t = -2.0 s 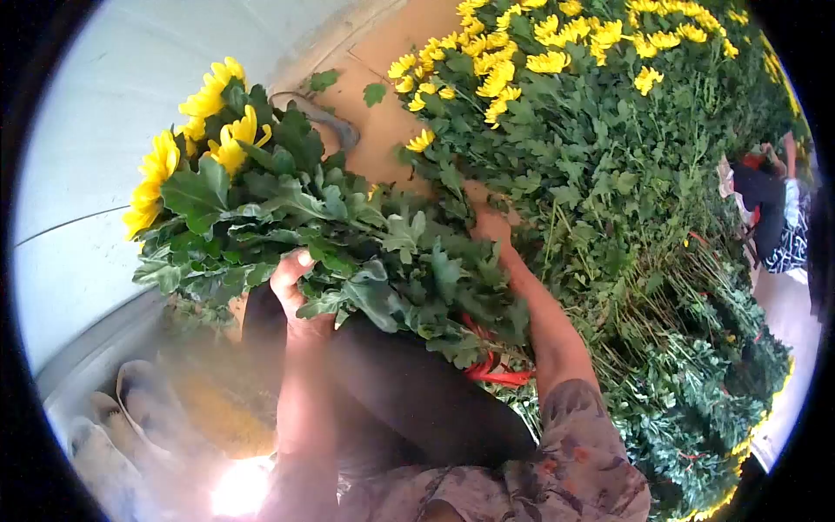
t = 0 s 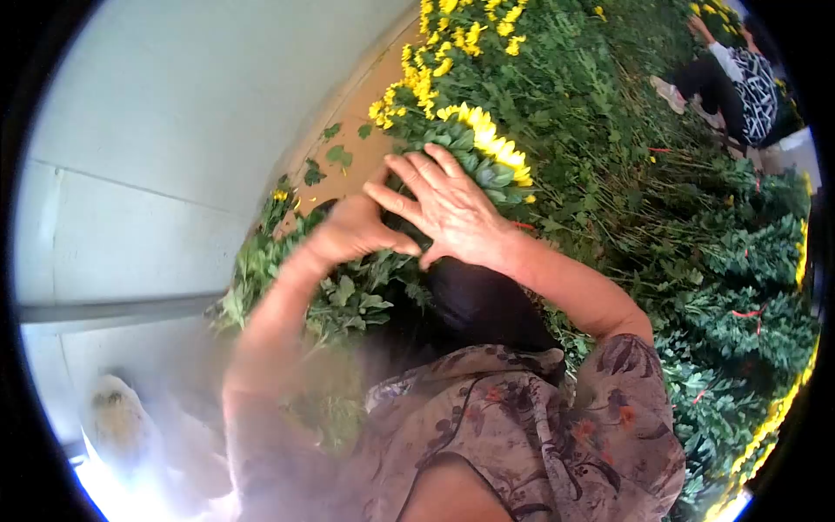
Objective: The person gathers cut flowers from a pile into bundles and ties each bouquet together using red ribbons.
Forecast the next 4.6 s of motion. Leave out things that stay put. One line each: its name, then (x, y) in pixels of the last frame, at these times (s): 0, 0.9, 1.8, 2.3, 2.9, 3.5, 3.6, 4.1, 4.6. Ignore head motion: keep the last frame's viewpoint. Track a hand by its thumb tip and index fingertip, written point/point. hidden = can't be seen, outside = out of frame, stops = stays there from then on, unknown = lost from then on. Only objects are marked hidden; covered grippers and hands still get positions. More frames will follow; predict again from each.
bunch of yellow chrysanthemums: (424, 196) (424, 199) (329, 166) (369, 197) (408, 246) (411, 252) (418, 246) (419, 245) (410, 255)
red ribbon: hidden hidden (665, 177) (459, 215) (365, 251) (403, 219) (412, 234) (405, 204) (397, 212)
left hand: (418, 242)/(400, 163) (387, 252)/(367, 192) (322, 239)/(322, 208) (325, 268)/(332, 265) (408, 258)/(398, 227) (417, 238)/(404, 239) (417, 236)/(404, 236) (394, 243)/(386, 230) (420, 297)/(408, 292)
right hand: (424, 261)/(378, 177) (571, 187)/(565, 195) (697, 192)/(692, 189) (438, 247)/(429, 243) (399, 275)/(389, 270) (377, 197)/(400, 208) (375, 215)/(397, 211) (404, 199)/(399, 204) (400, 194)/(399, 200)

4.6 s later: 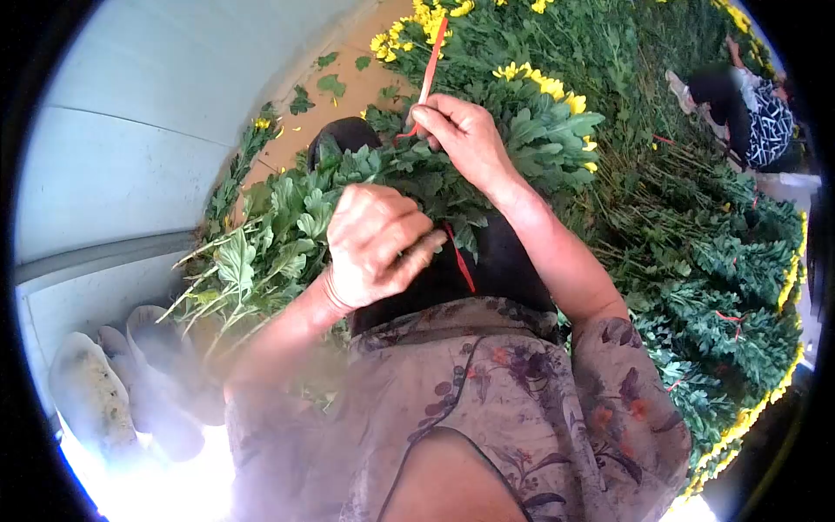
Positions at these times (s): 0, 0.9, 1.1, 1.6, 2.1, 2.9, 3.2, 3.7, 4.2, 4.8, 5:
red ribbon: (411, 133) (417, 167) (424, 156) (434, 191) (437, 163) (430, 168) (412, 170) (412, 170) (415, 173) (422, 169) (412, 183)
left hand: (433, 233)/(423, 223) (396, 132)/(393, 131) (407, 145)/(409, 148) (404, 172)/(403, 172) (413, 158)/(419, 148) (409, 188)/(392, 125) (386, 214)/(372, 149) (383, 172)/(376, 155) (404, 181)/(398, 173) (408, 130)/(411, 148) (398, 127)/(395, 153)
right hand: (419, 113)/(414, 121) (432, 141)/(423, 143) (428, 155)/(425, 156) (421, 180)/(417, 162) (432, 153)/(421, 142) (459, 170)/(464, 170) (455, 169)/(454, 168) (449, 173)/(460, 169) (451, 180)/(469, 175) (458, 178)/(476, 180) (419, 233)/(437, 220)

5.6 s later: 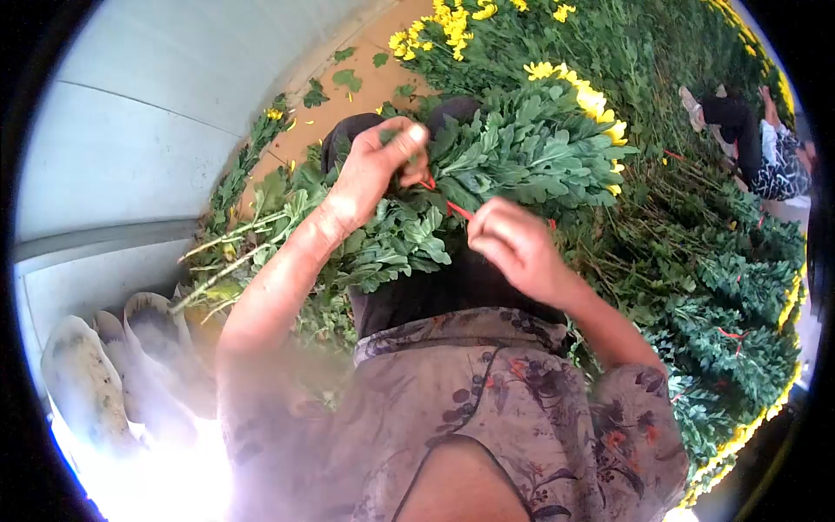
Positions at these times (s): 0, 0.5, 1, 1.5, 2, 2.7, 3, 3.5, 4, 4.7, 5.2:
bunch of yellow chrysanthemums: (437, 196) (437, 196) (437, 196) (437, 196) (437, 196) (437, 196) (405, 209) (454, 169) (633, 225) (765, 319) (700, 334)
red ribbon: (444, 197) (452, 188) (464, 170) (463, 172) (452, 178) (453, 195) (456, 203) (562, 171) (670, 238) hidden (724, 364)
left hand: (428, 136)/(417, 150) (447, 178)/(456, 179) (450, 190)/(444, 132) (433, 191)/(449, 178) (433, 192)/(441, 178) (418, 199)/(418, 183) (428, 269)/(413, 175) (283, 318)/(217, 253) (274, 247)/(257, 224) (413, 198)/(411, 160) (508, 213)/(522, 183)
right hand: (475, 241)/(484, 239) (458, 200)/(459, 176) (466, 185)/(472, 182) (464, 181)/(470, 181) (460, 196)/(465, 184) (514, 215)/(524, 216) (491, 255)/(473, 230) (556, 162)/(509, 145) (681, 250)/(639, 201) (788, 389)/(790, 355) (726, 366)/(715, 373)

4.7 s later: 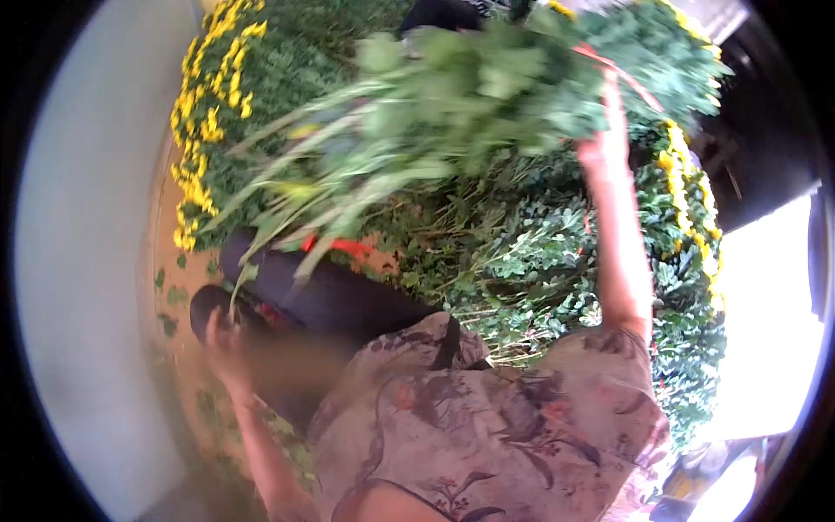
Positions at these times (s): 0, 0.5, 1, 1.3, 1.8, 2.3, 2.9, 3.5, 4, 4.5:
bunch of yellow chrysanthemums: (515, 91) (556, 165) (537, 184) (537, 184) (537, 184) hidden hidden hidden hidden hidden
red ribbon: (613, 68) (597, 152) (570, 164) (570, 164) (570, 164) hidden hidden hidden hidden hidden
bunch of yellow chrysanthemums: hidden hidden hidden (236, 280) (216, 270) (225, 253) (219, 258) (225, 256) (246, 259) (229, 262)
left hand: (236, 329)/(214, 310) (260, 285)/(254, 261) (223, 233)/(229, 229) (244, 285)/(253, 287) (222, 270)/(229, 276) (215, 256)/(226, 253) (217, 261)/(224, 259) (233, 257)/(236, 259) (242, 269)/(243, 264) (241, 265)/(241, 263)
right hand: (610, 74)/(583, 65) (597, 151)/(602, 165) (414, 205)/(421, 205) (314, 231)/(313, 229) (265, 218)/(262, 203) (268, 199)/(280, 188) (256, 255)/(262, 257) (253, 235)/(259, 241) (309, 257)/(309, 256) (266, 251)/(268, 238)

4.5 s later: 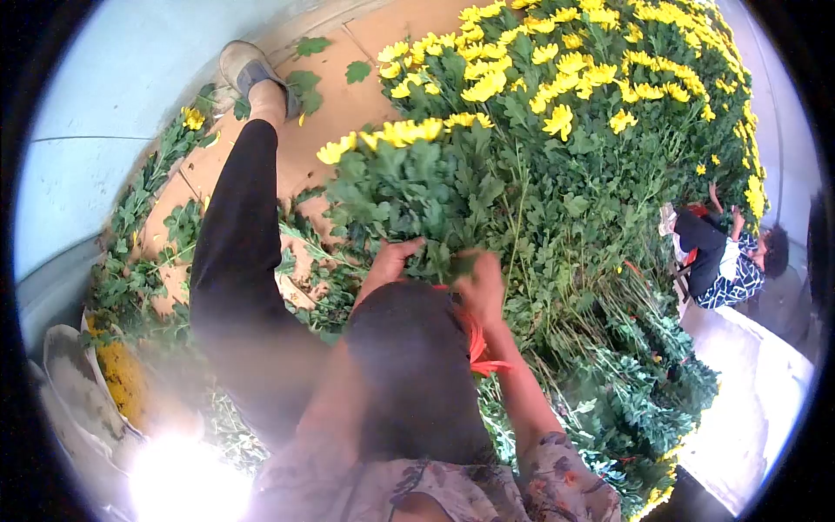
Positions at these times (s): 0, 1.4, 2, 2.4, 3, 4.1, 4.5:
bunch of yellow chrysanthemums: (411, 202) (370, 213) (361, 212) (354, 217) (337, 239) (341, 227) (346, 218)
left hand: (424, 248)/(422, 229) (395, 228)/(394, 223) (390, 227)/(387, 221) (382, 234)/(380, 227) (379, 261)/(370, 251) (374, 240)/(371, 233) (379, 238)/(376, 232)
right hand: (457, 270)/(472, 255) (483, 198)/(518, 176) (516, 240)/(528, 220) (484, 206)/(508, 181) (476, 202)/(484, 195) (406, 187)/(415, 164) (443, 171)/(456, 159)

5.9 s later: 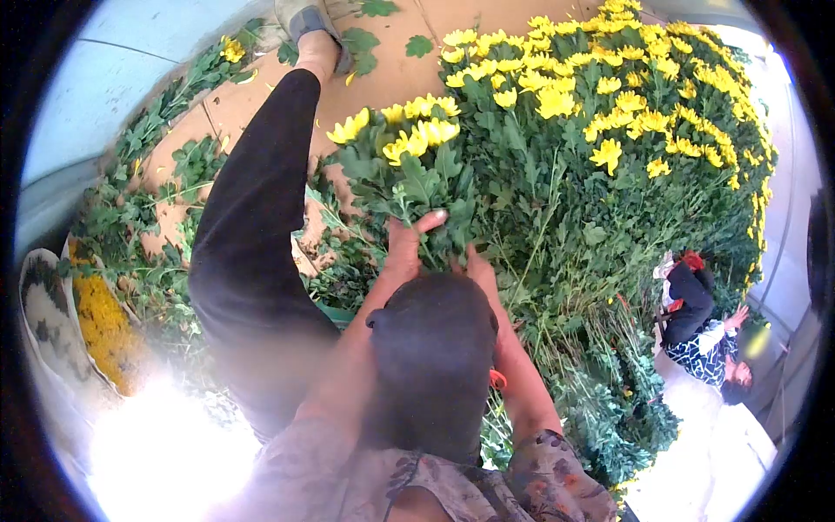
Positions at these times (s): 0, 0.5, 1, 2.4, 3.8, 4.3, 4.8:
bunch of yellow chrysanthemums: (415, 189) (384, 193) (383, 194) (422, 180) (386, 196) stops
left hand: (437, 218)/(419, 200) (417, 219)/(405, 207) (412, 214)/(411, 210) (443, 205)/(460, 206) (414, 241)/(408, 216) (411, 239)/(408, 221) (416, 248)/(410, 220)
right hand: (451, 264)/(470, 240) (447, 257)/(456, 237) (469, 201)/(482, 188) (471, 372)/(463, 365) (548, 228)/(574, 219) (497, 214)/(503, 206) (521, 222)/(518, 222)

